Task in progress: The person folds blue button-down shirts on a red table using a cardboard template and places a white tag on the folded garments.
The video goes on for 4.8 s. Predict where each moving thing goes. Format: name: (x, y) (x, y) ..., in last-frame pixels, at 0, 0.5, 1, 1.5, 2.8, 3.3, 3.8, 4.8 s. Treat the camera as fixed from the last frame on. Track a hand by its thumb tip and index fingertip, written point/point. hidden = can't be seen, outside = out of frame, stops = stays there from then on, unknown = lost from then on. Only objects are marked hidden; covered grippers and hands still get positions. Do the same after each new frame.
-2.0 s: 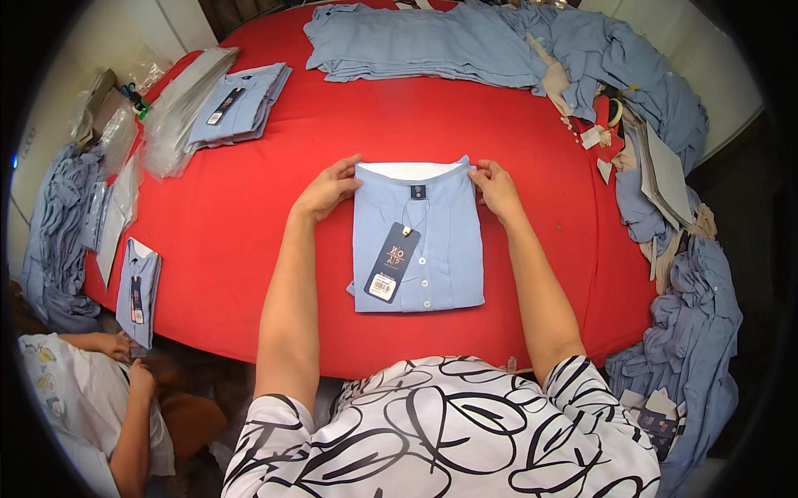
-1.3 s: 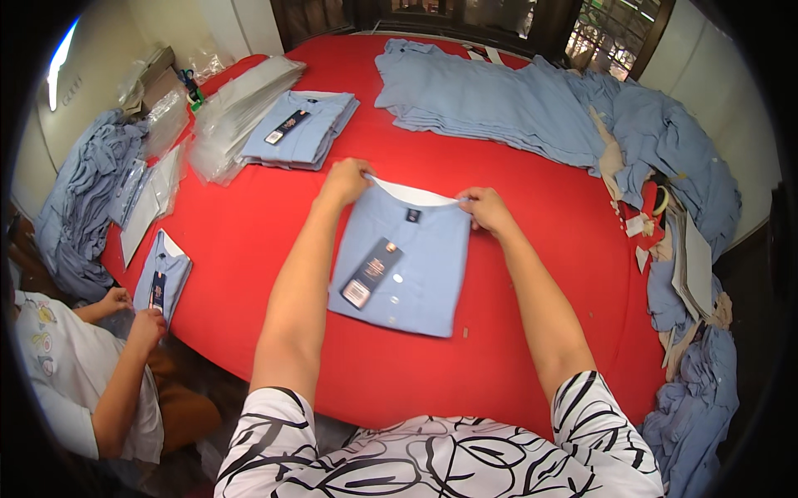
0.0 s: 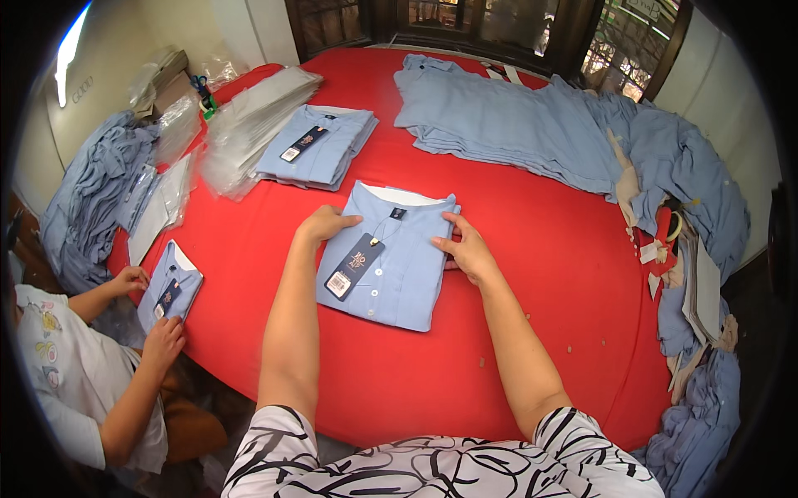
folded blue shirt with navy tag: (387, 259) (344, 173) (321, 155) (323, 137) stops
blue button-down shirt: (505, 115) (505, 115) (505, 115) (502, 119) (534, 348) (536, 360) (558, 389) (517, 494)
left hand: (357, 218)/(344, 217) (310, 132)/(296, 111) (301, 128)/(289, 117) (458, 211)/(462, 190) unknown
right hand: (432, 240)/(443, 217) (391, 146)/(397, 122) (374, 134)/(382, 115) (494, 146)/(496, 145) (431, 396)/(434, 380) (534, 391)/(531, 386) (596, 445)/(601, 438) unknown

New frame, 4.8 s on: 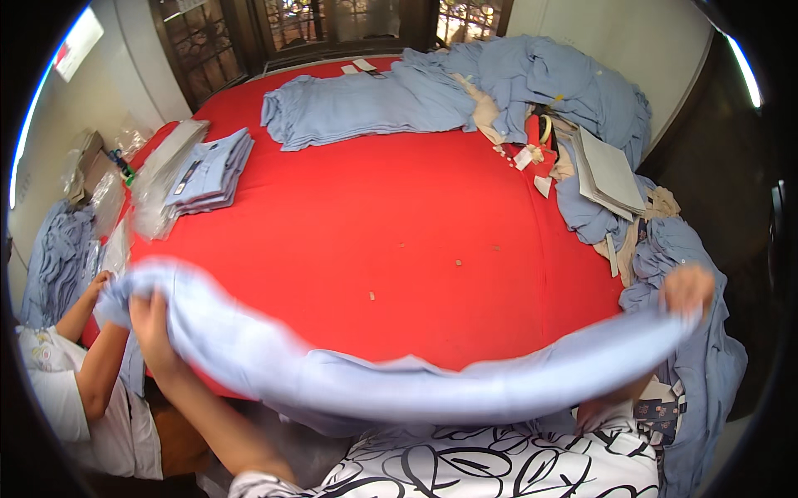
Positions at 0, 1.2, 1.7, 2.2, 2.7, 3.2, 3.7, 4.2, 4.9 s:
blue button-down shirt: (399, 388) (389, 270) (373, 276) (350, 261) (349, 258) (341, 261) (345, 264) (355, 277) (382, 280)
left hand: (162, 268)/(167, 246) (243, 377)/(231, 364) (264, 323)/(246, 306) (250, 242)/(237, 237) (245, 217)/(245, 218) (229, 230)/(225, 229) (221, 221)/(221, 217) (211, 251)/(205, 243) (217, 349)/(209, 338)
right hand: (672, 291)/(659, 284) (529, 312)/(537, 297) (483, 280)/(486, 266) (449, 165)/(458, 162) (473, 138)/(483, 131) (438, 172)/(448, 156) (475, 218)/(486, 207) (514, 295)/(533, 281) (536, 345)/(552, 332)

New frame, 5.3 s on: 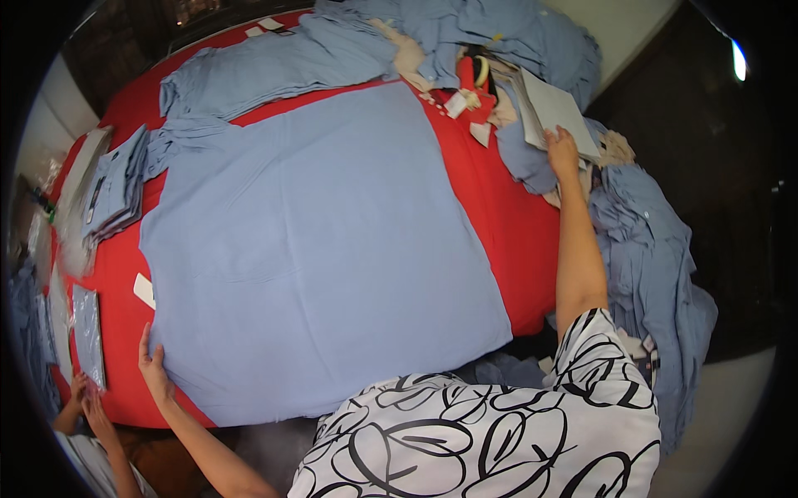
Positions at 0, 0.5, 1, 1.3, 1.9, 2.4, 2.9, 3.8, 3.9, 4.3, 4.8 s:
blue button-down shirt: (318, 255) (318, 255) (318, 255) (318, 255) (318, 255) (318, 255) (318, 261) (316, 282) (323, 279) (321, 287) (296, 298)
cardboard template sheet: (557, 112) (544, 105) (177, 228) (186, 300) (176, 301) (171, 302) (138, 312) stops
left hand: (156, 351)/(144, 330) (192, 321)/(165, 309) (169, 352)/(158, 345) (166, 355)/(159, 349) (202, 286)/(174, 281) (203, 287)/(174, 283) (204, 286)/(174, 285) (190, 296)/(158, 276) (193, 296)/(166, 272) (189, 301)/(179, 291) (196, 323)/(175, 301)
right hand: (533, 130)/(547, 124) (546, 115)/(549, 114) (248, 168)/(226, 152) (213, 229)/(195, 228) (212, 223)/(193, 225) (207, 227)/(197, 220) (205, 166)/(201, 151) (292, 156)/(272, 151) (330, 139)/(317, 132) (470, 218)/(461, 209) (410, 181)/(424, 157)

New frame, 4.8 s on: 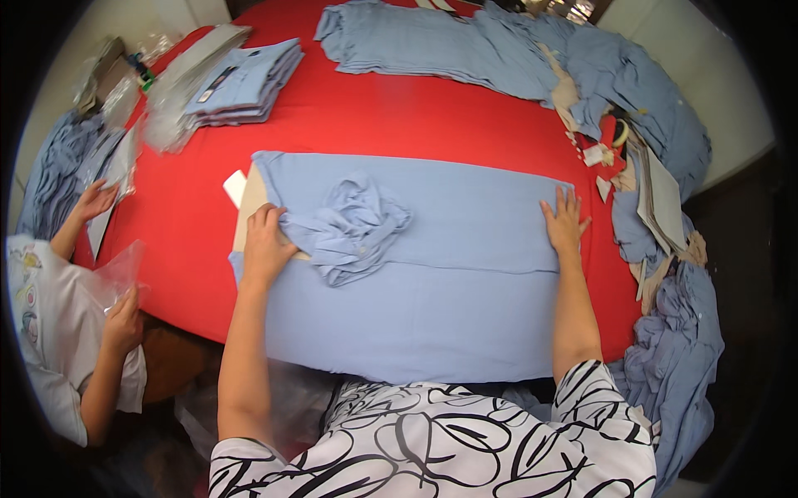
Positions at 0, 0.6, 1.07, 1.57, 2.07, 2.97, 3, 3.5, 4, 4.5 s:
blue button-down shirt: (411, 261) (402, 259) (402, 269) (404, 269) (383, 243) (423, 215) (423, 214) (413, 228) (392, 211) (375, 203)
left hand: (295, 241)/(284, 212) (298, 237)/(286, 218) (295, 247)/(286, 208) (295, 246)/(284, 221) (255, 187)/(274, 208) (273, 194)/(268, 191) (270, 194)/(264, 192) (266, 201)/(258, 203) (278, 191)/(275, 185) (288, 190)/(279, 181)
right hand: (545, 205)/(562, 189) (333, 345)/(327, 324) (433, 308)/(441, 295) (348, 383)/(358, 366) (384, 151)/(338, 161) (591, 197)/(595, 203) (583, 192)/(588, 199) (546, 226)/(564, 216) (387, 92)/(371, 80) (409, 67)/(408, 53)

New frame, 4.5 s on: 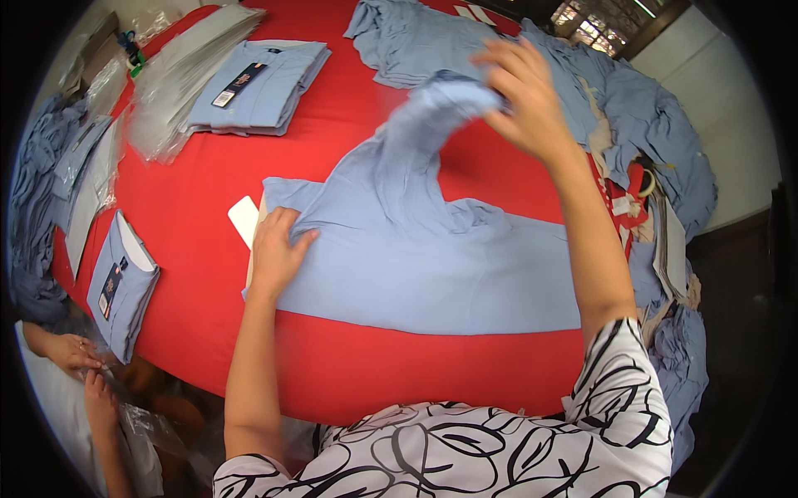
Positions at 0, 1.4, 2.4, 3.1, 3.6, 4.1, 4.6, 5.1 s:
blue button-down shirt: (424, 261) (433, 268) (410, 261) (417, 266) (410, 257) (379, 268) (321, 238) (397, 279)
left hand: (311, 231)/(299, 218) (281, 236)/(293, 223) (485, 327)/(487, 313) (503, 283)/(510, 270) (495, 280)/(502, 261) (493, 251)/(468, 241) (259, 228)/(245, 215) (348, 313)/(333, 295)
right hand: (488, 109)/(491, 91) (538, 276)/(549, 261) (514, 261)/(519, 243) (552, 268)/(558, 260) (532, 296)/(542, 273) (510, 320)/(503, 277) (466, 290)/(457, 266) (436, 232)/(452, 197)

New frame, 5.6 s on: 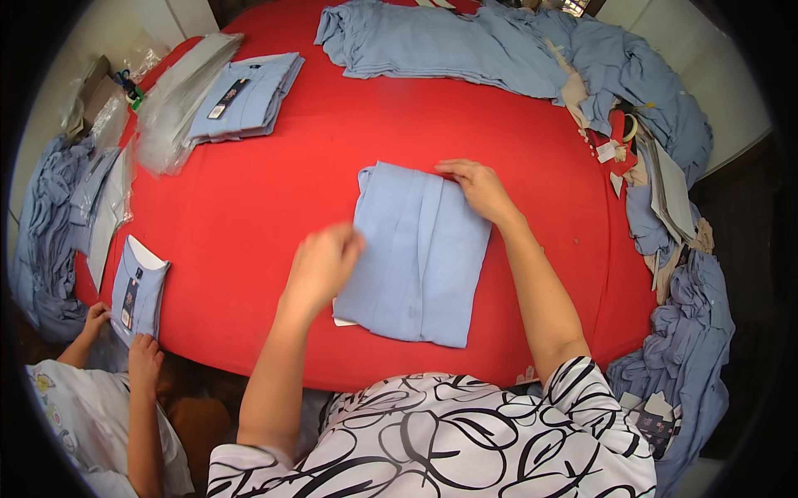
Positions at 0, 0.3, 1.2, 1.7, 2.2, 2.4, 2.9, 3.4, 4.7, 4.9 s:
blue button-down shirt: (414, 255) (408, 261) (401, 243) (393, 233) (394, 241) (387, 234) (388, 234) stops
left hand: (357, 244)/(348, 246) (387, 176)/(388, 159) (374, 154)/(369, 150) (334, 284)/(319, 291) (340, 294)/(340, 304) (311, 189)/(324, 196) (339, 282)/(339, 280) (343, 296)/(326, 275) (353, 180)/(349, 181) (346, 187)/(337, 180)
right hand: (454, 175)/(436, 168) (433, 181)/(429, 179) (435, 175)/(433, 160) (454, 295)/(463, 289) (450, 302)/(445, 303) (470, 201)/(460, 196) (440, 287)/(446, 294) (437, 298)/(450, 276) (369, 262)/(370, 220) (379, 253)/(386, 208)

